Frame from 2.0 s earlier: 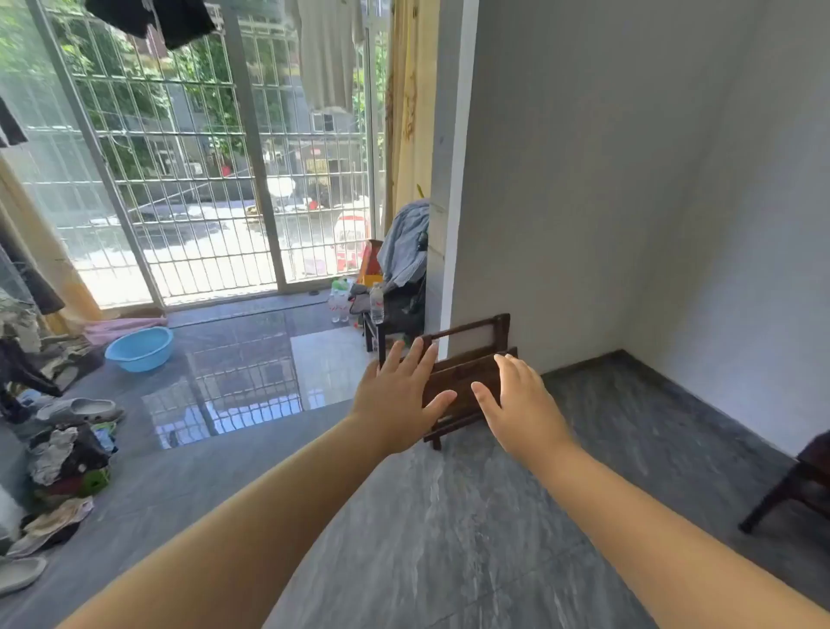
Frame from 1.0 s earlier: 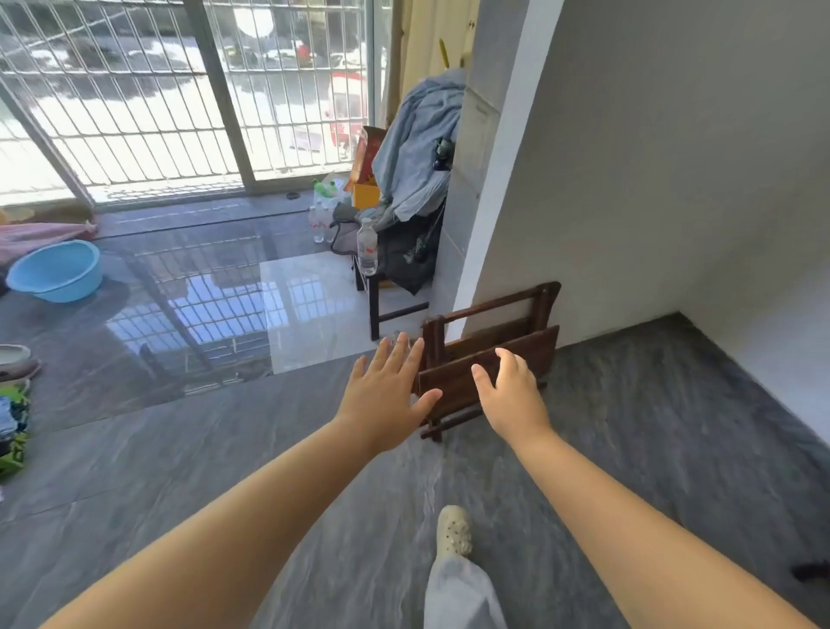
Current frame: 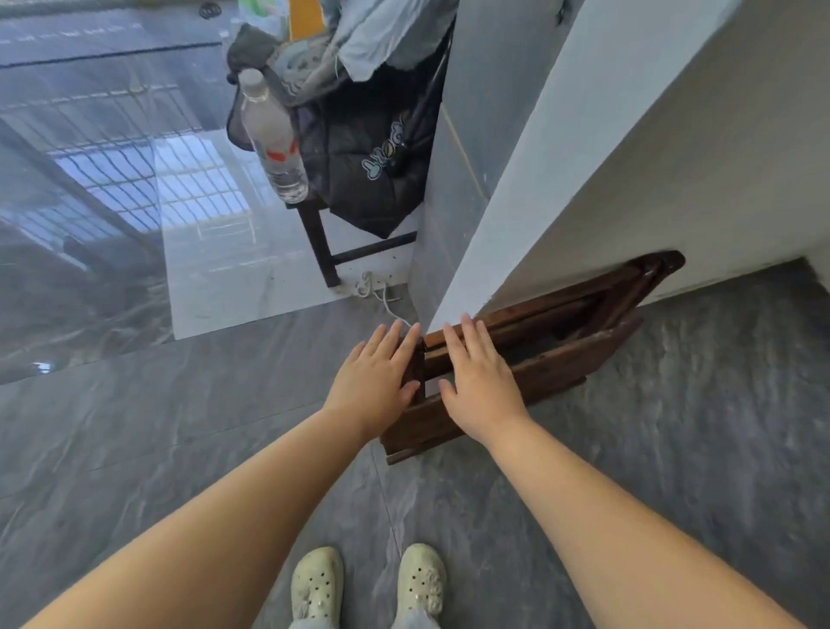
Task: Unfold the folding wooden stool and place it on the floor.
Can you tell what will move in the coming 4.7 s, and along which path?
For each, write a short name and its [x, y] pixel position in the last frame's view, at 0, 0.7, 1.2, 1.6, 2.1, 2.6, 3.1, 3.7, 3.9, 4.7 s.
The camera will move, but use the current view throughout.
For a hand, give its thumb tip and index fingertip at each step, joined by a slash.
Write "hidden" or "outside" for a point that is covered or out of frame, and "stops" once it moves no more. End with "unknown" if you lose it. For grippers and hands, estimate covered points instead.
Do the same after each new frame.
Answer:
folding wooden stool: [538, 361] [542, 361] [554, 361] [542, 369] [501, 431] [453, 560] outside outside outside outside
left hand: [421, 375]/[417, 316] [417, 355]/[429, 329] [430, 383]/[440, 354] [428, 470]/[436, 432] outside/[388, 628] outside outside outside outside outside
right hand: [441, 372]/[450, 317] [498, 332]/[539, 319] [496, 337]/[550, 337] [487, 399]/[539, 379] [433, 547]/[494, 494] outside outside outside outside outside

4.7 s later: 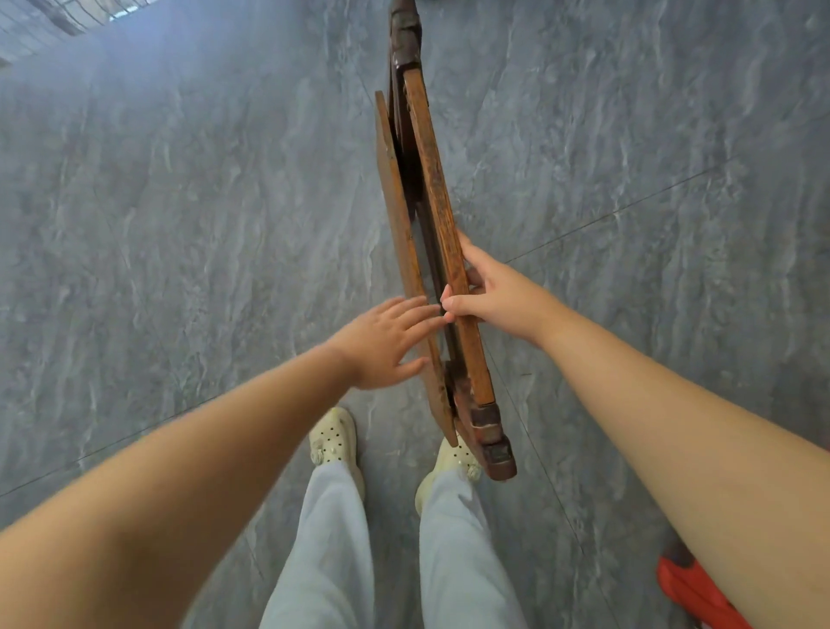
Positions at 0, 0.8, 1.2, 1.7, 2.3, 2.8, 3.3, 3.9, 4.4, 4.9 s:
folding wooden stool: [434, 246] [437, 257] [407, 275] [276, 276] [211, 272] [176, 280] [166, 277] [249, 257] [258, 262] [279, 255]
left hand: [433, 354]/[447, 309] [417, 324]/[437, 313] [394, 361]/[400, 320] [353, 344]/[306, 338] [319, 348]/[260, 349] [292, 351]/[228, 358] [282, 348]/[219, 358] [370, 326]/[304, 331] [364, 328]/[300, 333] [367, 326]/[390, 291]
right hand: [431, 304]/[443, 226] [453, 300]/[455, 225] [443, 302]/[442, 223] [435, 299]/[439, 226] [402, 292]/[420, 227] [367, 299]/[383, 232] [360, 293]/[373, 231] [399, 268]/[402, 223] [380, 282]/[391, 228] [391, 291]/[387, 234]

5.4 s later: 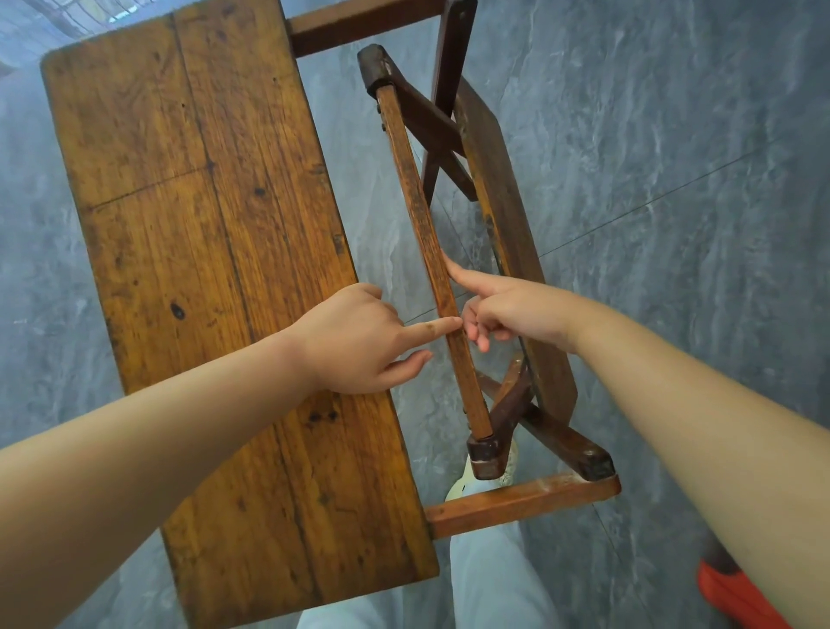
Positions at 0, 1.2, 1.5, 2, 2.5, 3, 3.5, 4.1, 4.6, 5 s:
folding wooden stool: [331, 266] [309, 277] [310, 270] [305, 277] [372, 273] [383, 270] [395, 267] [460, 255] [492, 251] [496, 253]
left hand: [430, 345]/[452, 314] [394, 353]/[416, 325] [388, 349]/[411, 326] [382, 352]/[406, 329] [389, 353]/[398, 337] [394, 349]/[400, 334] [417, 350]/[421, 330] [482, 367]/[415, 345] [510, 372]/[442, 339] [502, 356]/[438, 330]
right hand: [468, 317]/[433, 251] [426, 330]/[392, 260] [495, 303]/[455, 283] [519, 340]/[480, 301] [518, 350]/[494, 304] [557, 356]/[553, 301] [554, 348]/[577, 304] [550, 363]/[577, 314] [532, 371]/[543, 321] [521, 375]/[530, 329]

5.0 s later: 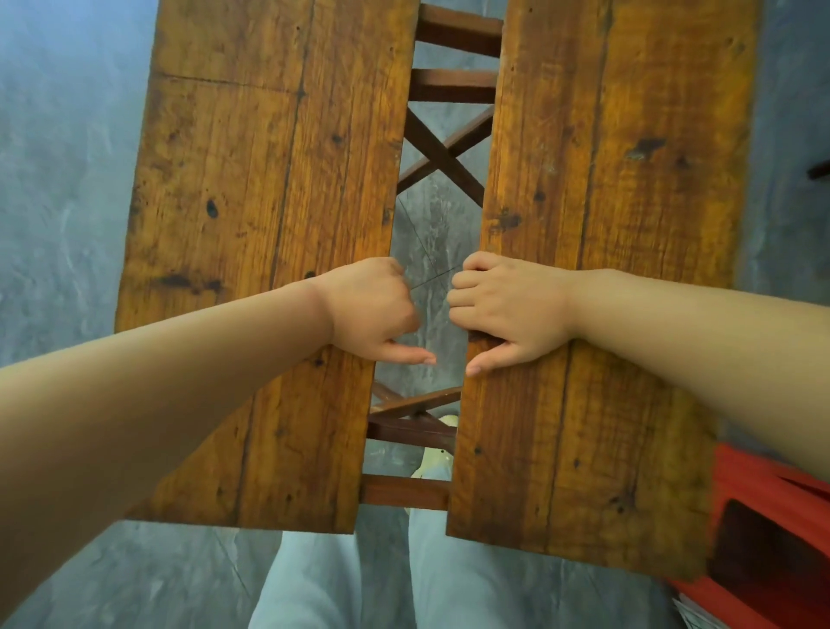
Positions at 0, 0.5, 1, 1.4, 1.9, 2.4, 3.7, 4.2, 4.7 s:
folding wooden stool: [434, 240] [378, 233] [355, 246] [362, 248] [362, 253] [363, 247] [355, 253] [355, 253] [367, 272]
left hand: [440, 344]/[378, 319] [391, 317]/[328, 312] [373, 334]/[333, 328] [349, 356]/[335, 334] [344, 349]/[356, 320] [334, 352]/[340, 319] [281, 372]/[182, 346] [282, 372]/[179, 358] [313, 388]/[211, 388]
right hand: [459, 363]/[471, 317] [403, 327]/[427, 289] [366, 343]/[385, 299] [372, 347]/[379, 300] [376, 346]/[361, 302] [384, 342]/[356, 307] [419, 323]/[483, 243] [427, 317]/[499, 239] [445, 314]/[508, 227]

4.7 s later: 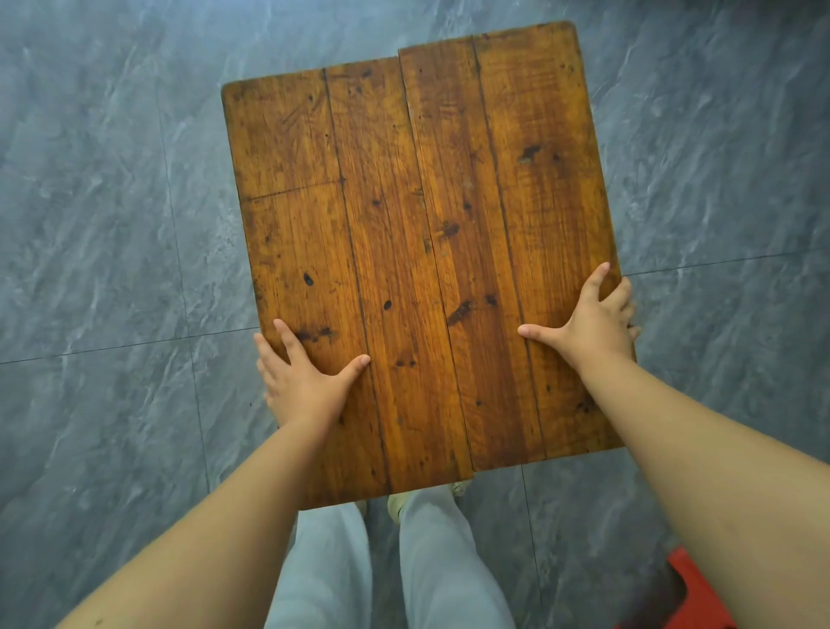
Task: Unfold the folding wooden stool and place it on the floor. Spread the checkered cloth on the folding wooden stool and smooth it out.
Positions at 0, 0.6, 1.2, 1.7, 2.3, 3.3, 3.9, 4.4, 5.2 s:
folding wooden stool: [433, 266] [427, 254] [504, 364] stops
left hand: [367, 353]/[274, 319] [349, 345]/[260, 301] [589, 409]/[601, 301] unknown
right hand: [516, 326]/[608, 262] [508, 333]/[598, 274] [653, 387]/[741, 340] unknown

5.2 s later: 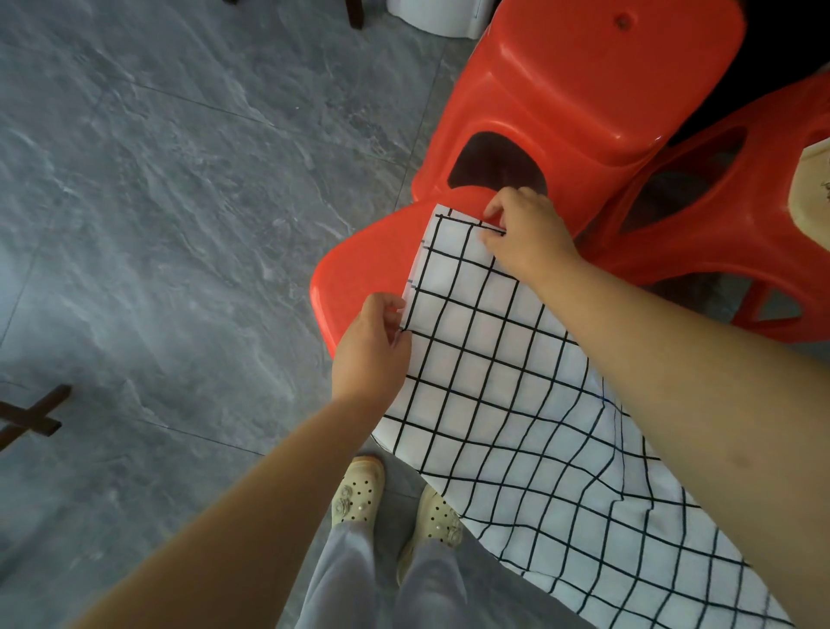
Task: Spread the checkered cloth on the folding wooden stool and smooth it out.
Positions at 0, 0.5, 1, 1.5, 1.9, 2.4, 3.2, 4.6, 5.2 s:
black-and-white checkered cloth: [571, 441] [585, 462] [608, 490] [663, 560] outside outside hidden hidden hidden
left hand: [403, 332]/[404, 303] [487, 250]/[454, 185] [594, 283]/[578, 267] unknown
right hand: [483, 228]/[488, 214] [504, 240]/[510, 239] [589, 281]/[589, 274] outside outside unknown

